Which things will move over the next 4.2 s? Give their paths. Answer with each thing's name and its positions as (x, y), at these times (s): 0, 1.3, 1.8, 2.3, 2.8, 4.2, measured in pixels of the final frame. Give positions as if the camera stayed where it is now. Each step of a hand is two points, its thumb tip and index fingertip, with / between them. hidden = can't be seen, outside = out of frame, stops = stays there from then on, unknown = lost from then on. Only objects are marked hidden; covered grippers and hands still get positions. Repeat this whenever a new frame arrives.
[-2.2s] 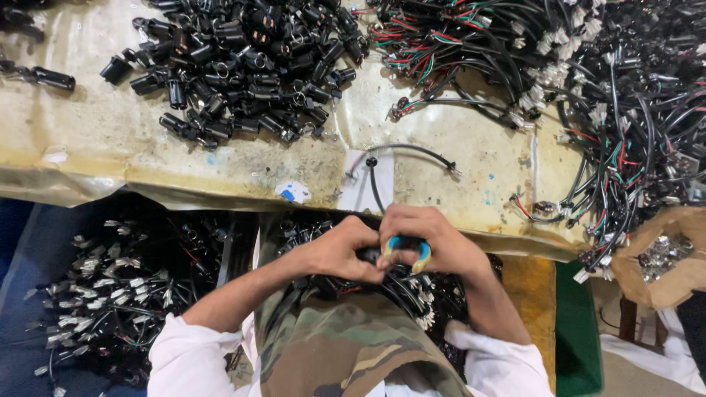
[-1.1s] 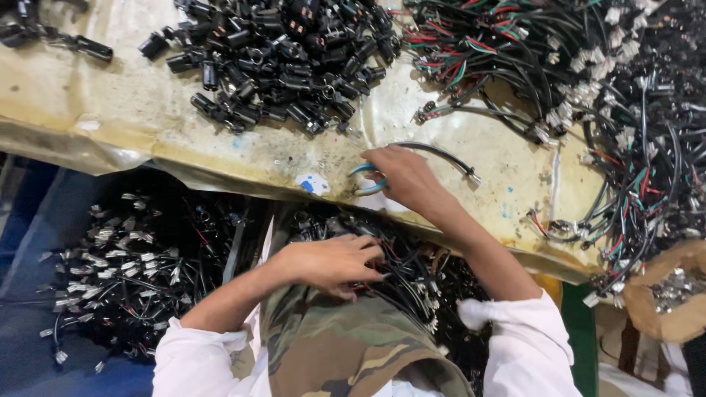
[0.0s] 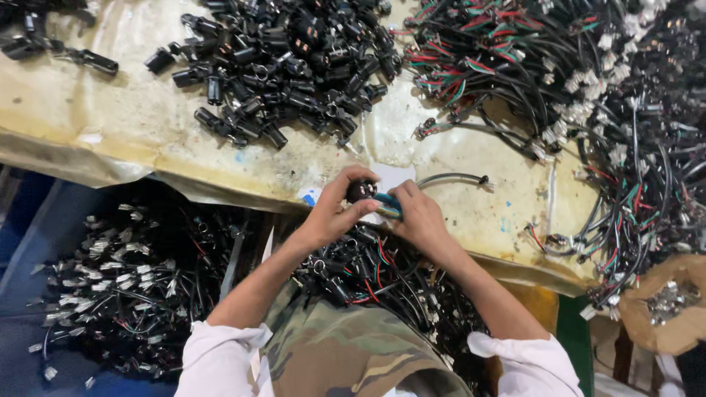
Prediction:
pliers with blue and yellow handles: (388, 205) (483, 267) (472, 106) (678, 170) (500, 329) (613, 129)
black cable with white connector: (439, 178) (444, 218) (420, 302) hidden hidden hidden
black ignition switch barrel: (361, 192) (408, 285) hidden hidden hidden hidden
black cable with white connector: hidden hidden hidden (568, 85) (469, 357) hidden
large bundle of black cables with colored wires: (507, 61) (507, 61) (507, 61) (507, 61) (507, 61) (529, 85)
left hand: (377, 202)/(373, 176) (422, 302)/(414, 283) (381, 304)/(399, 289) (378, 304)/(397, 291) (369, 325)/(400, 298) (484, 131)/(478, 85)
right hand: (392, 219)/(393, 195) (491, 278)/(456, 280) (474, 108)/(482, 97) (664, 108)/(661, 114) (480, 336)/(512, 341) (582, 135)/(584, 133)

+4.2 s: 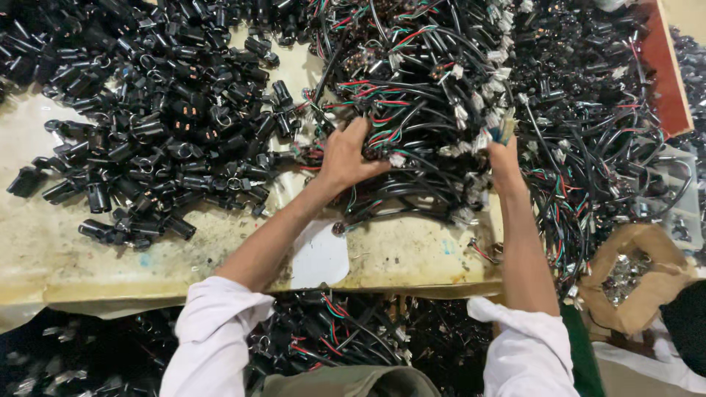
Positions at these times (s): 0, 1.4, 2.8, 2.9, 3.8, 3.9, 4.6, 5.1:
pliers with blue and yellow handles: (507, 128) (575, 67) (504, 185) (450, 223) (406, 156) (409, 169) (413, 197) (426, 192)
large bundle of black cables with colored wires: (414, 116) (403, 126) (403, 133) (404, 131) (392, 94) (395, 92) (411, 100) (415, 93)
small bunch of black cables: hidden hidden hidden hidden (315, 36) (318, 22) (453, 9) hidden
left hand: (389, 167)/(368, 128) outside (343, 119)/(317, 107) (344, 113)/(319, 100) (320, 60)/(315, 71) (319, 38)/(321, 48) (499, 42)/(494, 42) (380, 340)/(368, 311)
right hand: (485, 139)/(485, 137) (555, 58)/(548, 55) (485, 167)/(495, 168) (423, 212)/(437, 213) (389, 164)/(415, 144) (390, 176)/(413, 164) (395, 201)/(419, 190) (416, 200)/(436, 184)

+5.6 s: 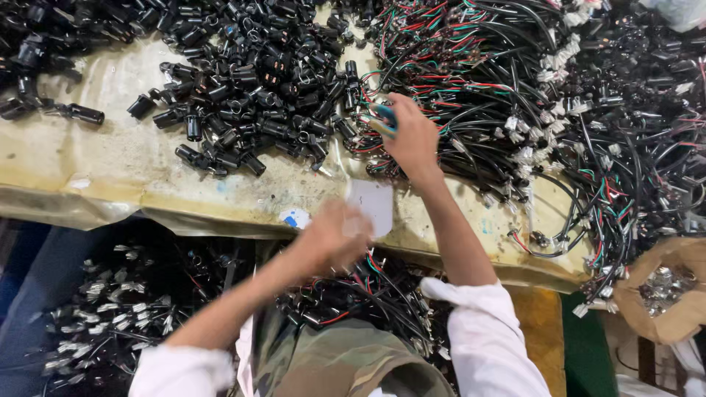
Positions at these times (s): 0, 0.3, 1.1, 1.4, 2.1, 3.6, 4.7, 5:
pliers with blue and yellow handles: (383, 120) (361, 145) (370, 154) (379, 152) (385, 157) (484, 114) (366, 203) (377, 208)
black ignition switch barrel: hidden hidden hidden hidden hidden (333, 143) (337, 228) (345, 234)
left hand: (361, 244)/(363, 235) (349, 79)/(352, 58) outside outside (377, 50)/(376, 20) (333, 160)/(330, 141) (351, 241)/(354, 231) (358, 248)/(364, 236)
right hand: (383, 129)/(387, 105) (376, 151)/(377, 136) (378, 146)/(385, 136) (383, 147)/(391, 133) (389, 152)/(396, 143) (419, 130)/(429, 117) (373, 214)/(368, 195) (368, 219)/(374, 205)

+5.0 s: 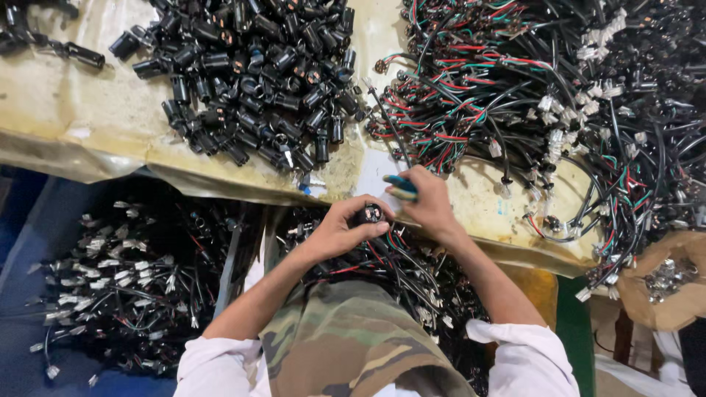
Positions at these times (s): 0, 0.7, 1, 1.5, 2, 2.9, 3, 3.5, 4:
pliers with blue and yellow handles: (402, 189) (514, 284) (512, 305) (485, 216) (618, 71) (410, 196) (458, 221) (426, 247) (453, 267)
black ignition switch barrel: (372, 214) (398, 275) (408, 318) hidden hidden hidden hidden hidden hidden
black cable with white connector: (393, 132) (413, 202) (431, 229) hidden hidden hidden hidden hidden hidden
black ignition switch barrel: hidden hidden hidden hidden hidden (374, 185) (381, 212) (379, 243) (379, 263)
black cable with white connector: hidden hidden hidden hidden hidden (451, 137) (453, 145) (397, 190) (393, 199)
left hand: (385, 229)/(390, 218) (411, 284)/(411, 265) (417, 333)/(417, 303) (370, 210)/(364, 196) (373, 306)/(389, 294) (377, 195)/(391, 177) (392, 228)/(399, 210) (395, 263)/(396, 243) (394, 274)/(385, 260)
right hand: (391, 199)/(400, 185) (457, 284)/(455, 268) (549, 334)/(479, 321) (456, 190)/(455, 198) (594, 54)/(590, 56) (394, 203)/(405, 192) (412, 221)/(425, 211) (397, 244)/(403, 230) (401, 263)/(423, 253)

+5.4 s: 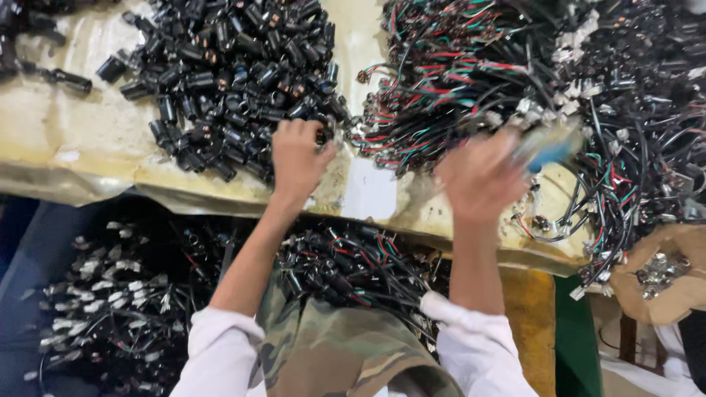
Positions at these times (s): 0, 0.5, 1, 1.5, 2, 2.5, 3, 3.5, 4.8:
pliers with blue and yellow handles: (535, 152) (359, 180) (363, 182) (393, 270) (458, 265) (396, 115) (356, 200) (365, 201) (429, 253)
black ignition switch barrel: (321, 137) (351, 200) (345, 203) (359, 268) (381, 304) hidden hidden hidden hidden
black cable with white connector: hidden (393, 128) (395, 127) (367, 199) (370, 228) (391, 310) hidden hidden hidden
black ignition switch barrel: hidden hidden hidden hidden hidden hidden hidden (313, 149) (355, 255)
black cable with white connector: hidden hidden hidden hidden hidden hidden hidden (400, 149) (356, 201)
left hand: (334, 141)/(319, 127) (331, 186)/(365, 191) (355, 216)/(363, 196) (369, 289)/(371, 275) (388, 315)/(378, 298) (341, 316)/(360, 303) (299, 138)/(293, 133) (316, 152)/(311, 135) (371, 263)/(372, 245)
right hand: (454, 176)/(461, 153) (364, 200)/(373, 177) (360, 192)/(366, 176) (389, 270)/(379, 257) (487, 289)/(442, 282) (370, 129)/(382, 126) (362, 208)/(365, 191) (358, 206)/(368, 192) (375, 248)/(397, 251)

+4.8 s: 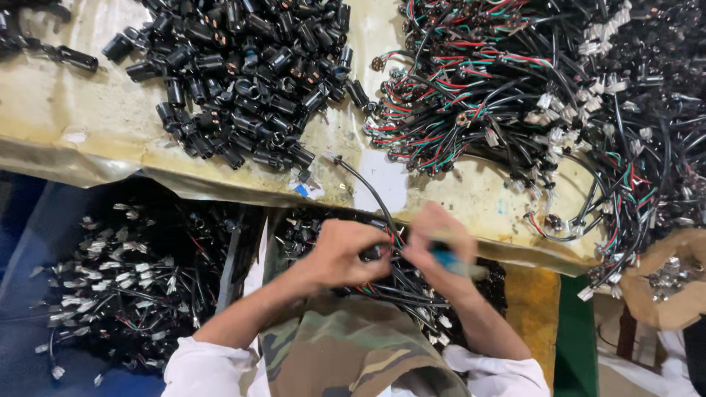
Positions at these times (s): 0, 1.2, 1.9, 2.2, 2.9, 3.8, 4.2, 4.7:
pliers with blue and yellow handles: (450, 257) (374, 196) (412, 195) (429, 220) (419, 218) (495, 267) (486, 262) (494, 184)
black ignition switch barrel: (359, 95) (362, 104) (355, 200) (362, 203) (358, 195) (394, 277) (407, 268) hidden
black cable with white connector: hidden hidden hidden (417, 154) (399, 171) (417, 214) (421, 210) (426, 307)
left hand: (387, 262)/(389, 243) (358, 96)/(369, 84) (345, 183)/(366, 200) (366, 189)/(373, 204) (378, 212)/(374, 194) (401, 284)/(397, 271) (408, 287)/(407, 272) (396, 254)/(402, 250)
right hand: (395, 249)/(417, 253) (380, 202)/(376, 191) (387, 198)/(401, 189) (405, 227)/(415, 220) (390, 219)/(394, 216) (473, 291)/(453, 276) (487, 273)/(455, 270) (490, 187)/(503, 165)

